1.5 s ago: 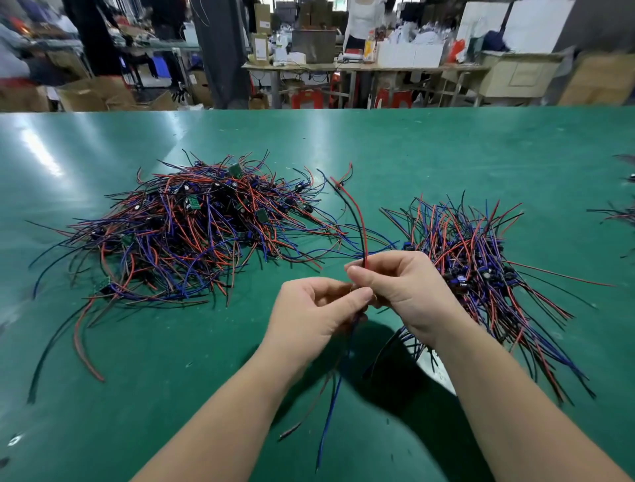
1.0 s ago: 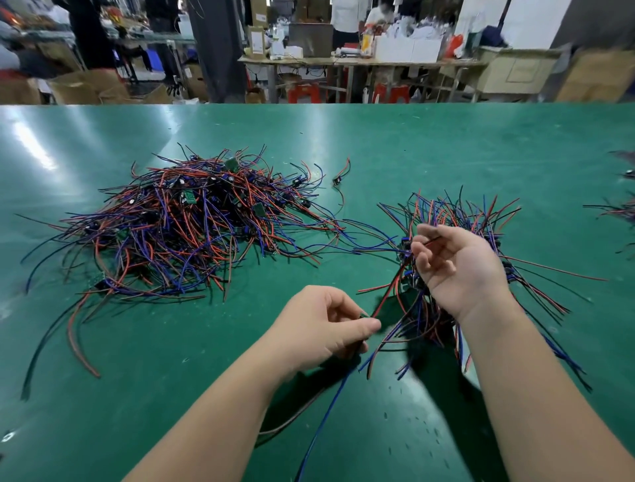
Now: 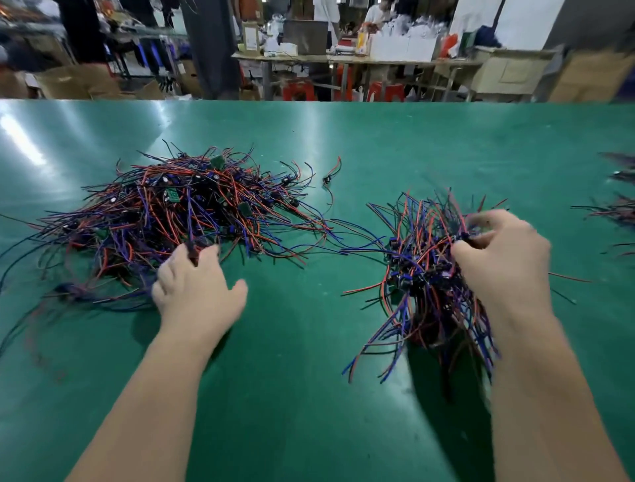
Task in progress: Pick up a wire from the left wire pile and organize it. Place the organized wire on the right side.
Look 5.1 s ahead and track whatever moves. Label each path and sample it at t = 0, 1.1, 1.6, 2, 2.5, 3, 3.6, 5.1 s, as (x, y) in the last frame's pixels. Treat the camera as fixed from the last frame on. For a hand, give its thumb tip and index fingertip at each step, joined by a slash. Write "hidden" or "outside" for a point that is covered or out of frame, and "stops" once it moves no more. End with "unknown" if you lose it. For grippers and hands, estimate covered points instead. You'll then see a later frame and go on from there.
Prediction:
small circuit board with red, black and blue wires: hidden (344, 243) (320, 260) (315, 273) (337, 310) (335, 301) (290, 237) (347, 310)
left hand: (240, 275)/(214, 247) (371, 322)/(388, 308) (316, 251)/(336, 257) (313, 258)/(329, 256) (347, 304)/(343, 305) (336, 294)/(336, 296) (277, 234)/(299, 220) (354, 305)/(343, 305)
right hand: (460, 246)/(458, 225) (356, 245)/(343, 239) (323, 290)/(313, 267) (334, 260)/(324, 258) (379, 233)/(380, 239) (440, 212)/(396, 226) (354, 272)/(344, 255) (347, 267)/(363, 269)

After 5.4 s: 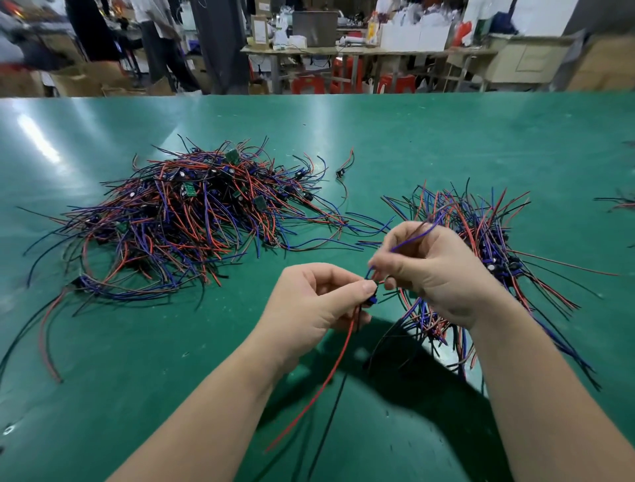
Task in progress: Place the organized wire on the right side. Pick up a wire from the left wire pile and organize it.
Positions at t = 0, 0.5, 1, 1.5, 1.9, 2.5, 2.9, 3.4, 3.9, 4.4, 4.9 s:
small circuit board with red, black and blue wires: (369, 298) (377, 310) (365, 312) (342, 252) (507, 228) hidden hidden hidden hidden hidden hidden
small circuit board with red, black and blue wires: hidden hidden hidden hidden hidden hidden hidden hidden (327, 196) (273, 229) (353, 278)
left hand: (373, 288)/(370, 293) (386, 315)/(374, 314) (375, 319)/(362, 317) (330, 258)/(341, 256) (252, 251)/(242, 245) (226, 250)/(224, 248) (218, 258)/(201, 248) (241, 214)/(254, 207) (326, 241)/(339, 285) (286, 223)/(302, 219) (362, 297)/(373, 275)
right hand: (372, 264)/(378, 258) (429, 216)/(441, 222) (457, 203)/(449, 226) (334, 262)/(341, 253) (500, 223)/(507, 215) (421, 230)/(411, 224) (375, 247)/(365, 245) (371, 244)/(361, 247) (367, 240)/(346, 231) (329, 280)/(302, 275) (346, 256)/(348, 260)

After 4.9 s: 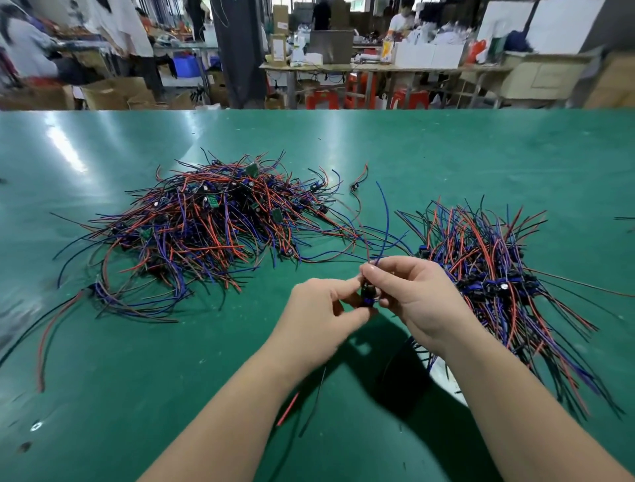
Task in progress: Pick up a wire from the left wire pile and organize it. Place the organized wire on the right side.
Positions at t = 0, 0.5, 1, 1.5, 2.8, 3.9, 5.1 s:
small circuit board with red, black and blue wires: (368, 292) (371, 299) (398, 345) (340, 257) (371, 316) (480, 256) hidden
left hand: (376, 311)/(388, 290) (380, 306)/(369, 310) (404, 355)/(392, 349) (344, 253)/(320, 250) (384, 299)/(381, 308) (248, 269)/(238, 269) (195, 213)/(201, 209)
right hand: (361, 270)/(363, 274) (363, 278)/(366, 285) (449, 224)/(451, 223) (366, 299)/(369, 280) (512, 242)/(496, 234) (464, 247)/(458, 244) (399, 259)/(389, 261)

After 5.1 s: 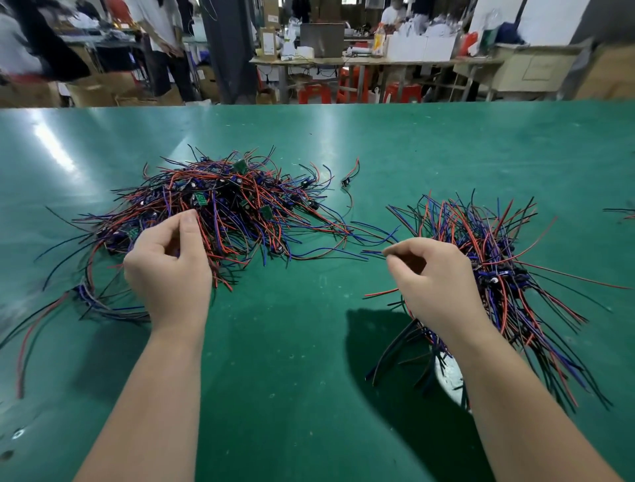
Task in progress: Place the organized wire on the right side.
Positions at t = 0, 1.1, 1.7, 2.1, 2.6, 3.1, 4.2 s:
small circuit board with red, black and blue wires: (119, 241) (316, 236) (284, 236) (344, 261) (353, 284) (371, 320) (369, 266)
left hand: (180, 212)/(186, 208) (303, 228)/(328, 257) (288, 234)/(305, 241) (344, 263)/(369, 272) (367, 292)/(362, 293) (385, 335)/(372, 328) (383, 298)/(363, 289)
right hand: (390, 255)/(380, 257) (353, 273)/(341, 270) (406, 250)/(364, 242) (365, 259)/(344, 257) (356, 266)/(358, 272) (438, 229)/(448, 226) (373, 246)/(367, 251)

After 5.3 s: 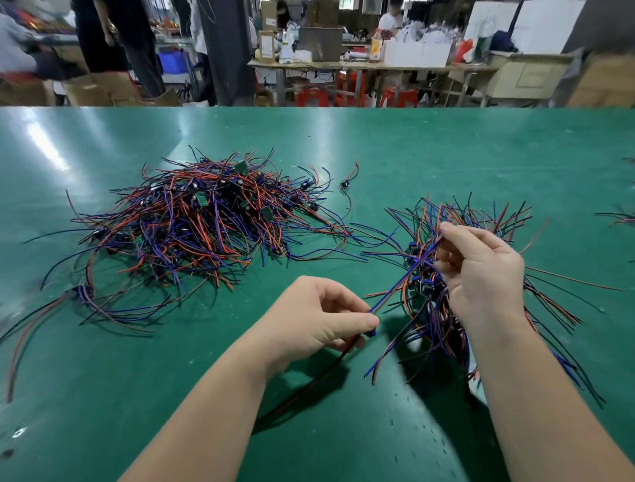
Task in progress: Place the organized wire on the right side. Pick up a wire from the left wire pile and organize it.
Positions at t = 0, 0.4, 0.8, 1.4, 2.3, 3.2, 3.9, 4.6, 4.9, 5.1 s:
small circuit board with red, black and blue wires: (370, 328) (338, 279) (392, 241) hidden hidden hidden hidden hidden hidden hidden
small circuit board with red, black and blue wires: hidden hidden hidden hidden (314, 291) (351, 286) (388, 346) (330, 243) (349, 253) (359, 254)
left hand: (378, 323)/(368, 318) (346, 271)/(328, 269) (338, 272)/(339, 269) (236, 257)/(238, 260) (401, 350)/(390, 359) (349, 268)/(356, 280) (402, 347)/(381, 348) (323, 240)/(360, 240) (344, 254)/(348, 260) (361, 266)/(354, 274)
right hand: (441, 224)/(451, 229) (353, 266)/(356, 249) (384, 249)/(388, 236) (425, 248)/(422, 236) (358, 289)/(355, 275) (362, 264)/(342, 270) (419, 240)/(428, 240) (398, 250)/(397, 245) (355, 262)/(347, 243) (375, 253)/(363, 232)

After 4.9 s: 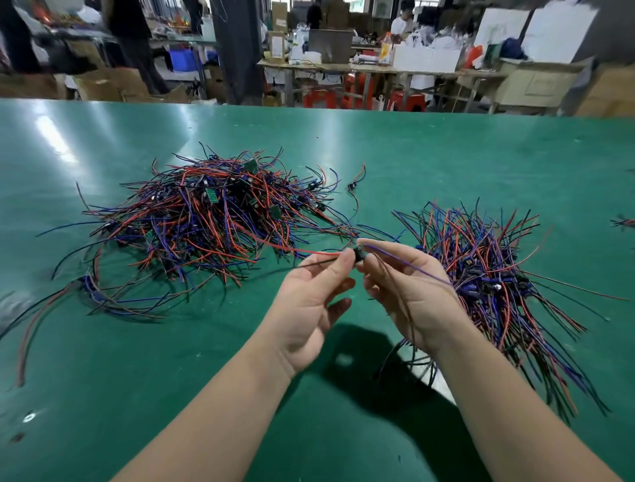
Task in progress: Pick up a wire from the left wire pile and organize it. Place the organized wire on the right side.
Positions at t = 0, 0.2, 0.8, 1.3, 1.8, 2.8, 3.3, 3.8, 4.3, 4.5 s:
small circuit board with red, black and blue wires: (358, 253) (368, 255) (371, 287) (374, 302) (395, 235) (493, 244) hidden hidden hidden hidden
small circuit board with red, black and blue wires: hidden hidden hidden hidden hidden hidden (169, 229) (387, 218) (441, 207) (407, 220)
left hand: (354, 254)/(357, 260) (371, 266)/(363, 275) (376, 281)/(375, 286) (389, 305)/(380, 298) (330, 244)/(339, 260) (244, 250)/(246, 252) (259, 223)/(266, 221) (439, 334)/(456, 339) (400, 336)/(412, 333) (386, 323)/(386, 315)
right hand: (364, 262)/(356, 244) (385, 255)/(372, 234) (361, 270)/(360, 275) (502, 222)/(503, 223) (389, 245)/(392, 214) (461, 239)/(477, 216) (367, 274)/(358, 236) (365, 258)/(363, 237) (395, 244)/(424, 271) (381, 256)/(416, 283)

